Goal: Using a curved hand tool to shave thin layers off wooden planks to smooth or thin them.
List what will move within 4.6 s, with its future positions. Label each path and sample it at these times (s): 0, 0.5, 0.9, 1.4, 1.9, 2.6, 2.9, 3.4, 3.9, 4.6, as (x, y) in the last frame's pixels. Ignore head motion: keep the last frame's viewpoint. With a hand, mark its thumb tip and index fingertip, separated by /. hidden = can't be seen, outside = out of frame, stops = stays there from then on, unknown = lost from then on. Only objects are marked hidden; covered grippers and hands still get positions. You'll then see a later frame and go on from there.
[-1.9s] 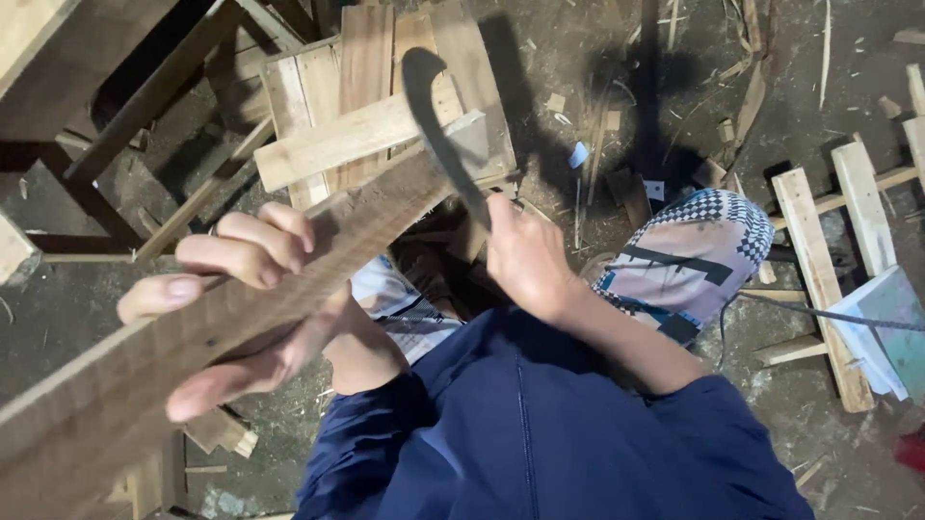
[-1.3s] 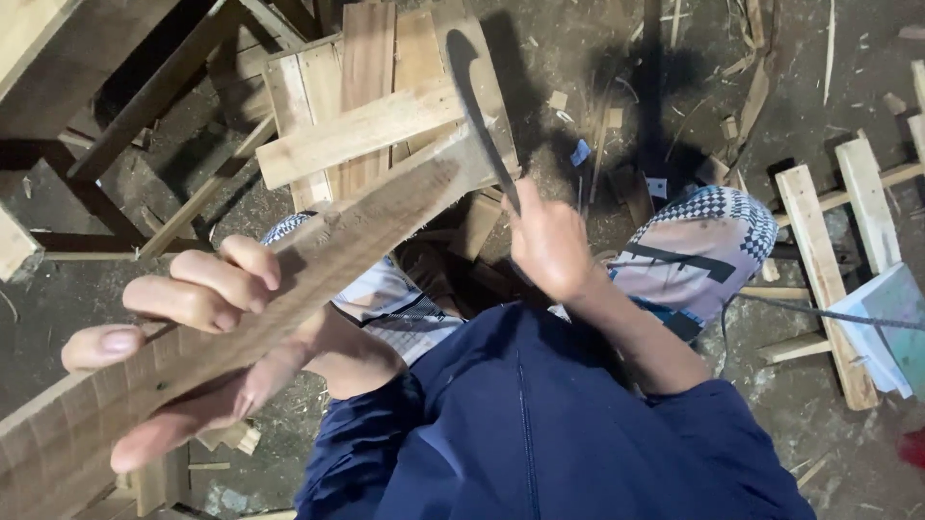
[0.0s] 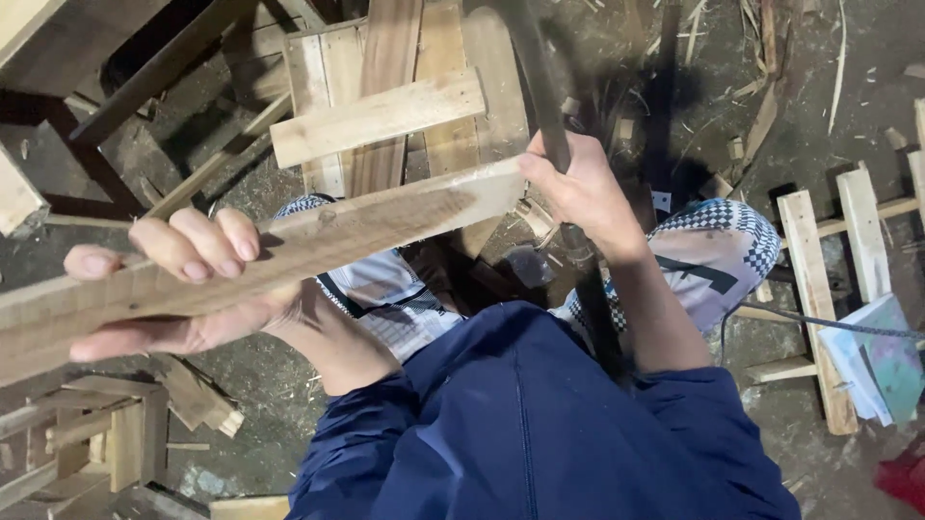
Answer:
curved billhook knife: (551, 127) (558, 123) (545, 142) (534, 143) (530, 161) (495, 165) (476, 169) (472, 181) (469, 187) (491, 171)
long wooden plank: (246, 263) (245, 226) (226, 176) (162, 156) (174, 201) (174, 138) (196, 230) (219, 262) (223, 252) (232, 253)
left hand: (80, 349)/(98, 270) (108, 260)/(108, 191) (279, 184)/(309, 141) (200, 186)/(201, 154) (264, 186)/(326, 146) (361, 157)/(380, 118) (266, 240)/(298, 178) (226, 294)/(254, 233) (214, 294)/(232, 227) (335, 221)/(358, 171)
right hand: (524, 166)/(535, 177) (537, 176)/(548, 189) (522, 190)/(544, 219) (517, 193)/(513, 199) (522, 190)/(513, 212) (500, 195)/(506, 206) (498, 217)/(504, 212) (497, 229)/(500, 224) (494, 241)/(497, 224) (509, 210)/(512, 208)

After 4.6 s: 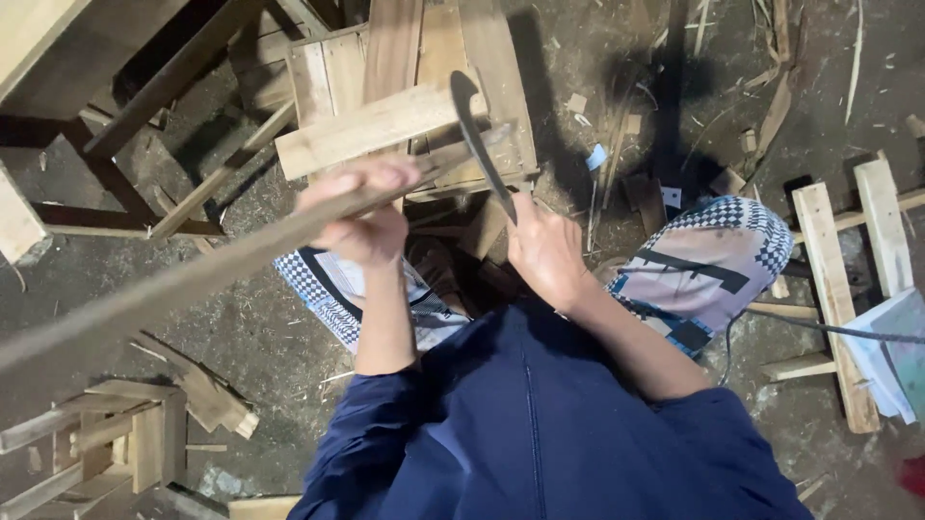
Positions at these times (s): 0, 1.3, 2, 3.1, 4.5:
curved billhook knife: (491, 173) (485, 178) (535, 143) (543, 136) (545, 145)
long wooden plank: (231, 263) (230, 301) (255, 199) (261, 155) (275, 89)
left hand: (334, 229)/(355, 178) (353, 259)/(396, 209) (445, 155)/(476, 128) (472, 129)/(489, 111) (488, 99)/(490, 81)
right hand: (510, 212)/(513, 209) (500, 218)/(506, 220) (541, 175)/(544, 186) (536, 165)/(540, 184) (546, 169)/(541, 186)

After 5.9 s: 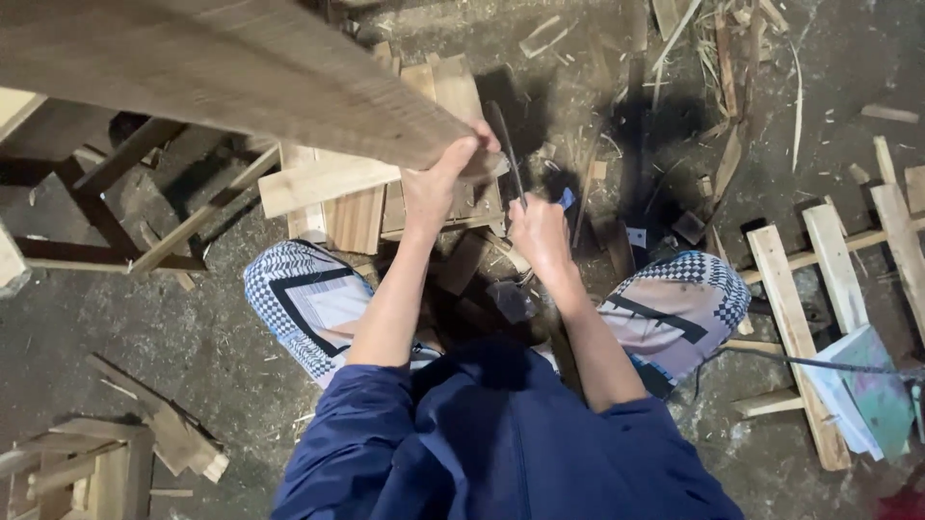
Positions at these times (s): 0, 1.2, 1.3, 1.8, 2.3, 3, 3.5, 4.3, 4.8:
curved billhook knife: (516, 176) (516, 168) (534, 176) (545, 193) (571, 311) (541, 187) stops
long wooden plank: (253, 72) (283, 77) (328, 44) (337, 11) (392, 107) (268, 89) (274, 96) (398, 64) (382, 26)
left hand: (481, 143)/(476, 132) (457, 123)/(459, 105) (493, 103)/(454, 83) (444, 77)/(458, 55) (305, 22)/(358, 9) (279, 82)/(301, 42) (406, 140)/(406, 116) (385, 53)/(440, 61) (384, 52)/(398, 25)
right hand: (513, 204)/(510, 220) (523, 199)/(522, 206) (529, 204)/(537, 213) (539, 217)/(535, 228) (540, 216)/(539, 227) (538, 219)/(539, 228) (540, 220)/(538, 228) stops

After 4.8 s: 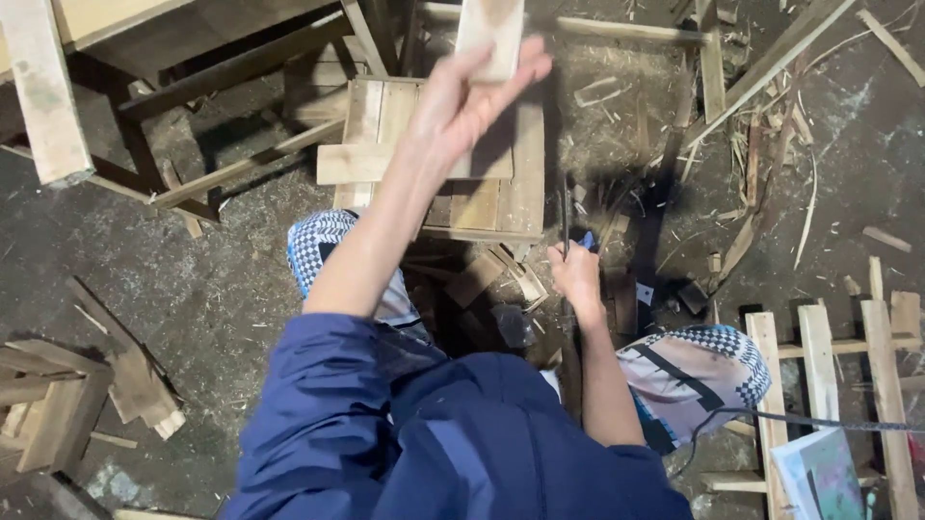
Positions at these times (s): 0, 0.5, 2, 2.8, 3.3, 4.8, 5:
curved billhook knife: (565, 224) (565, 223) (566, 225) (603, 362) (605, 247) (600, 260) (621, 258)
narrow brown wood strip: (118, 332) (118, 332) (118, 332) (118, 332) (118, 332) (162, 296) (172, 296)
left hand: (489, 52)/(501, 33) outside/(467, 1) (353, 327)/(330, 315) (366, 281)/(362, 258) (195, 368)/(154, 385) (263, 285)/(238, 280) (263, 281)/(239, 293)
right hand: (554, 253)/(552, 264) (553, 252)/(550, 256) (563, 252)/(565, 261) (581, 268)/(585, 268) (593, 265)/(607, 288) (585, 278)/(592, 293) (606, 280)/(607, 285)

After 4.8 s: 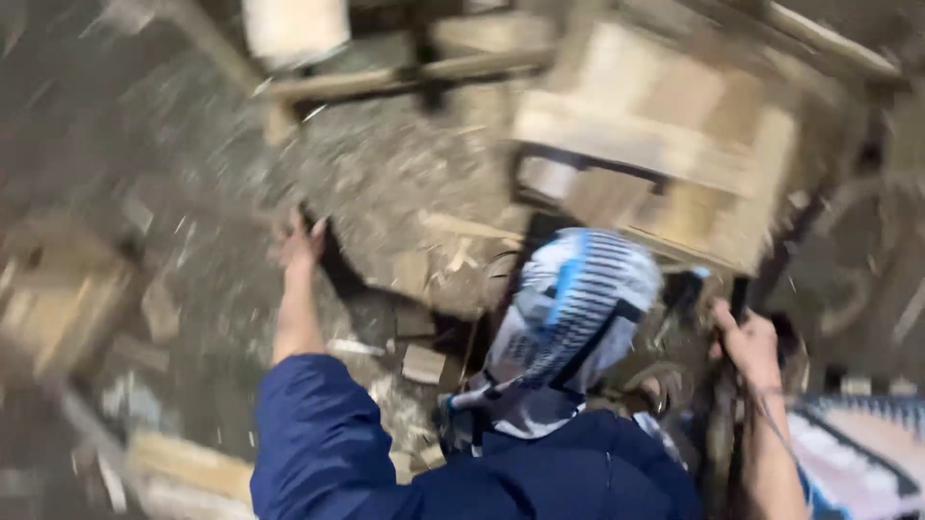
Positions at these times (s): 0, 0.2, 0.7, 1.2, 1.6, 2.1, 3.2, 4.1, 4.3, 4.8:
curved billhook knife: (741, 293) (778, 302) (829, 287) (796, 275) (815, 300) (815, 319) (885, 342) (863, 288) (882, 285) outside
narrow brown wood strip: (217, 214) (233, 216) (288, 240) (387, 177) (623, 120) outside outside outside outside outside
left hand: (323, 221)/(293, 207) (324, 216)/(293, 223) (331, 278)/(324, 255) (427, 289)/(420, 274) (565, 193)/(559, 116) outside (842, 156)/(786, 138) outside outside outside
right hand: (719, 309)/(716, 324) (754, 322)/(748, 324) (799, 311)/(783, 304) (764, 300)/(743, 284) (782, 321)/(757, 308) (786, 338)/(767, 324) (846, 362)/(822, 344) (827, 279)/(823, 283) (833, 284)/(823, 301) (922, 317)/(889, 307)

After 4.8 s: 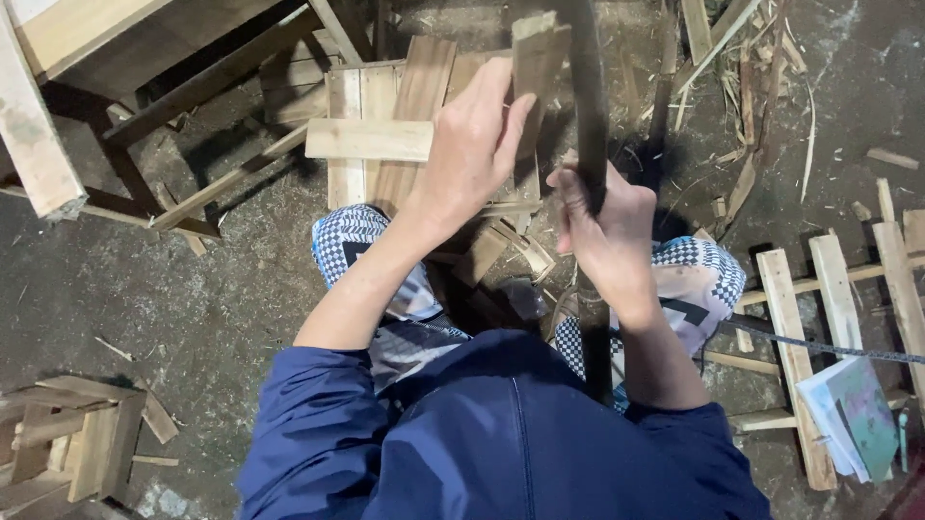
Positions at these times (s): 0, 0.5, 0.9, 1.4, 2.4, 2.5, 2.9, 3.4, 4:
curved billhook knife: (590, 123) (625, 138) (635, 143) (644, 161) (636, 168) (632, 168) (641, 179) (622, 171) (572, 147)
narrow brown wood strip: (535, 87) (558, 83) (558, 77) (571, 103) (565, 117) (561, 119) (563, 132) (562, 119) (552, 94)
left hand: (527, 97)/(526, 62) (540, 117)/(543, 86) (537, 115)/(534, 94) (553, 128)/(556, 109) (544, 140)/(542, 128) (543, 140)/(541, 132) (552, 142)/(549, 145) (542, 137)/(540, 124) (536, 120)/(539, 93)
right hand: (550, 177)/(547, 180) (567, 210)/(565, 201) (578, 205)/(578, 195) (587, 219)/(577, 217) (587, 230)/(572, 233) (583, 235)/(572, 237) (590, 239)/(563, 254) (579, 242)/(564, 235) (551, 194)/(545, 205)

